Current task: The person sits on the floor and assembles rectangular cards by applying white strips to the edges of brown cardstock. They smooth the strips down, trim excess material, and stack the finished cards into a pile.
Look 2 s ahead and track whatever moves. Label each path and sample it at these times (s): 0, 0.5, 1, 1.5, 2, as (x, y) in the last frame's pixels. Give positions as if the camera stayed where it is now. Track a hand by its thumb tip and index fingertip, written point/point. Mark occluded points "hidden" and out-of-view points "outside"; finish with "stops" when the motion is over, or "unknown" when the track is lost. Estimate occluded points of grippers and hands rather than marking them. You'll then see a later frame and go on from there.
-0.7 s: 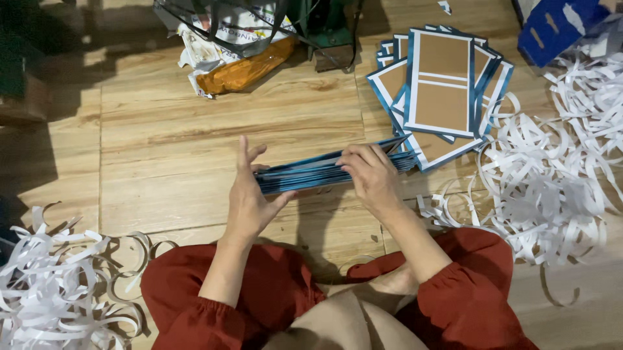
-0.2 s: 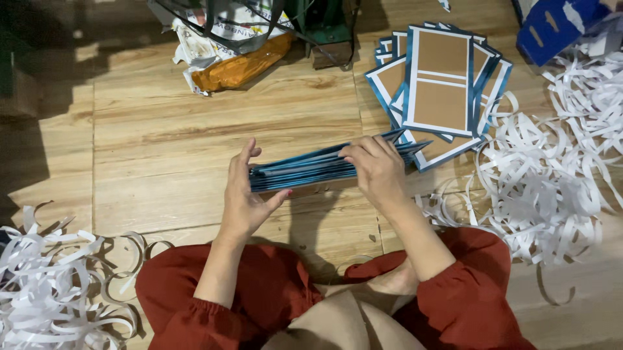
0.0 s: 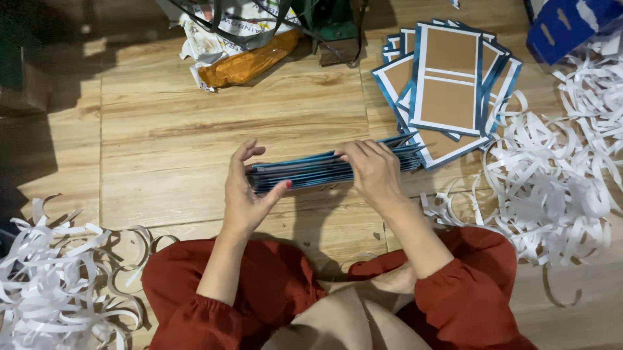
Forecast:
bundle of blue-edged brown cards: (329, 168) (330, 173) (336, 176) (333, 161) (296, 138)
single blue-edged brown card: hidden hidden (352, 154) (509, 87) (334, 186)
left hand: (285, 181)/(256, 140) (269, 167)/(255, 149) (274, 171)/(253, 136) (284, 180)/(263, 150) (245, 161)/(238, 162)
right hand: (344, 155)/(337, 156) (343, 157)/(342, 155) (375, 137)/(373, 134) (594, 91)/(598, 77) (347, 138)/(337, 132)

